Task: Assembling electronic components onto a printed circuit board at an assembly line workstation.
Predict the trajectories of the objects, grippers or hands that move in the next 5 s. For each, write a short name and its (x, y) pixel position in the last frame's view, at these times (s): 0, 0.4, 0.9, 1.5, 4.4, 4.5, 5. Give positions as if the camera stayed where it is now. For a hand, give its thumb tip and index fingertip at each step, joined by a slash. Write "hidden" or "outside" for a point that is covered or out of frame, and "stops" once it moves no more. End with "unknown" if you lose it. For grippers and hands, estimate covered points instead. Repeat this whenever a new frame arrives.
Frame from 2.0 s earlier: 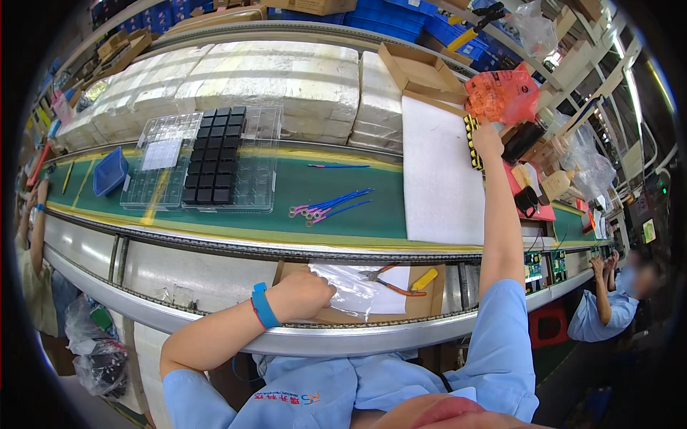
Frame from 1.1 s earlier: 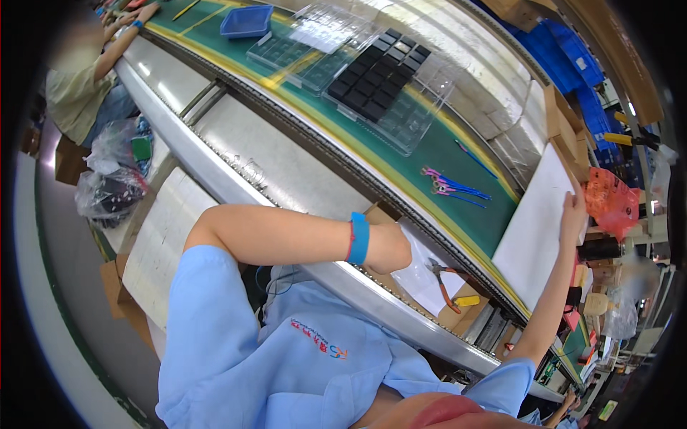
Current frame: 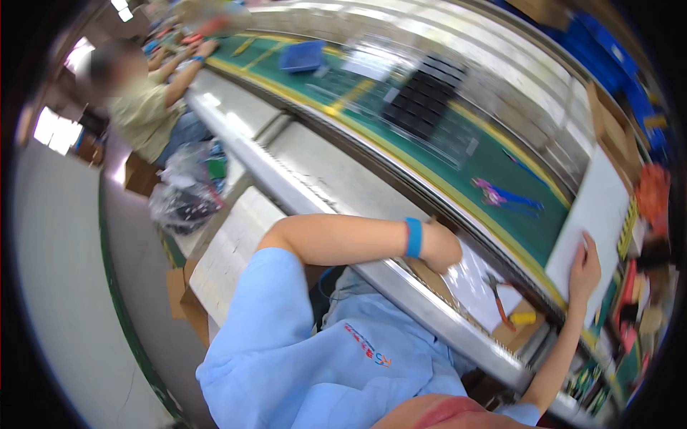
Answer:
left hand: (439, 274)/(440, 261) (447, 271)/(446, 262) (437, 267)/(439, 259) (334, 253)/(410, 284) unknown
right hand: (582, 247)/(585, 235) (586, 252)/(591, 240) (570, 237)/(572, 226) (575, 245)/(577, 235) (580, 247)/(584, 234) (582, 253)/(585, 241) (582, 252)/(585, 240)

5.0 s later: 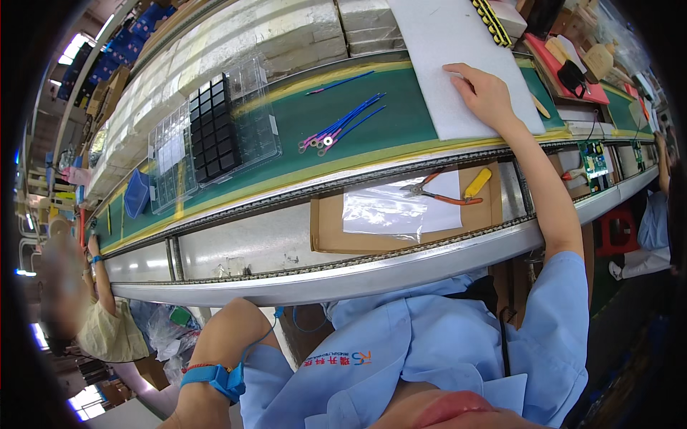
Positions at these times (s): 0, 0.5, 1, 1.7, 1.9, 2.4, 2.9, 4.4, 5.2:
right hand: (456, 80)/(448, 69) (458, 79)/(450, 67) (457, 80)/(450, 67) (416, 161)/(406, 177) (416, 176)/(408, 192) (438, 228)/(443, 226) (498, 281)/(496, 281) (484, 279)/(487, 273) (430, 198)/(422, 191)

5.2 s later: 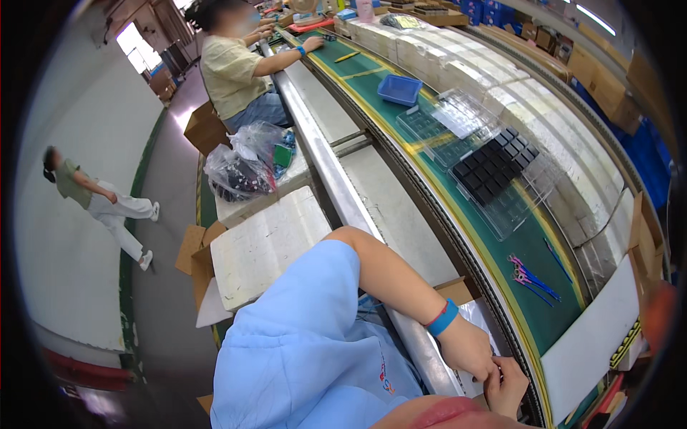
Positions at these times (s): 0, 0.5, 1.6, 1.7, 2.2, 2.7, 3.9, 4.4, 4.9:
left hand: (458, 375)/(469, 375) (440, 356)/(446, 351) unknown
right hand: (490, 368)/(494, 360) (467, 393)/(474, 376) (467, 398)/(479, 379) (467, 398)/(478, 379) (470, 396)/(480, 378) (470, 397)/(480, 378) (469, 398)/(481, 379) (467, 396)/(478, 377) (461, 392)/(471, 380)

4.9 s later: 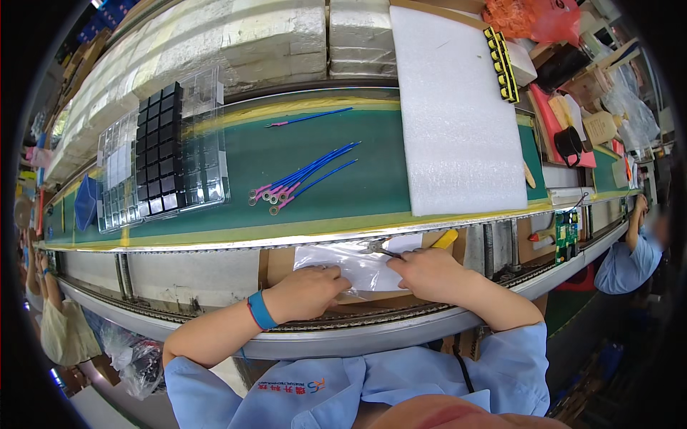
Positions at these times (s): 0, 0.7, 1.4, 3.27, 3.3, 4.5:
left hand: (335, 303)/(341, 290) (333, 304)/(344, 288) (333, 301)/(341, 288) (352, 287)/(358, 274) stops
right hand: (404, 286)/(398, 268) (404, 285)/(396, 266) (407, 283)/(398, 264) (422, 264)/(408, 239) (423, 265)/(409, 240) (428, 265)/(408, 246)

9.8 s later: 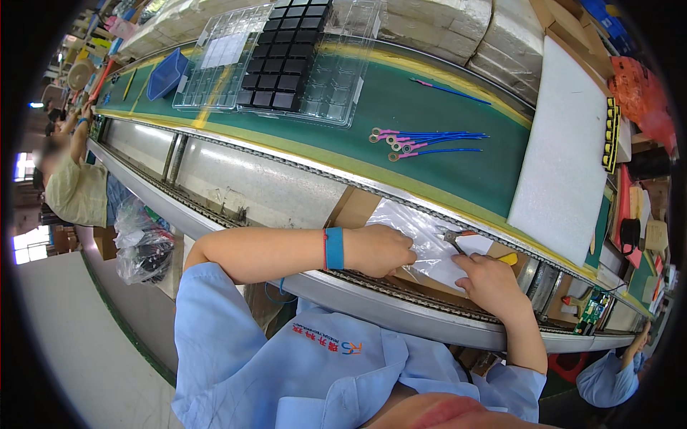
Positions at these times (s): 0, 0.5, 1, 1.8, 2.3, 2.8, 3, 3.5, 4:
green printed circuit board: hidden hidden (50, 207) (50, 207) (50, 207) (50, 207) (50, 207) (50, 207) (116, 176)
left hand: (390, 272)/(404, 262) (392, 269)/(400, 259) (400, 267)/(409, 256) (400, 265)/(408, 256) (400, 267)/(409, 257) (400, 268)/(411, 257) (404, 269)/(410, 255) (415, 255)/(428, 242) (142, 127)/(141, 122)
right hand: (460, 284)/(458, 260) (465, 281)/(458, 260) (472, 278)/(462, 254) (472, 280)/(462, 256) (471, 278)/(463, 253) (471, 280)/(461, 255) (471, 277)/(463, 254) (472, 263)/(467, 240) (472, 259)/(468, 243)

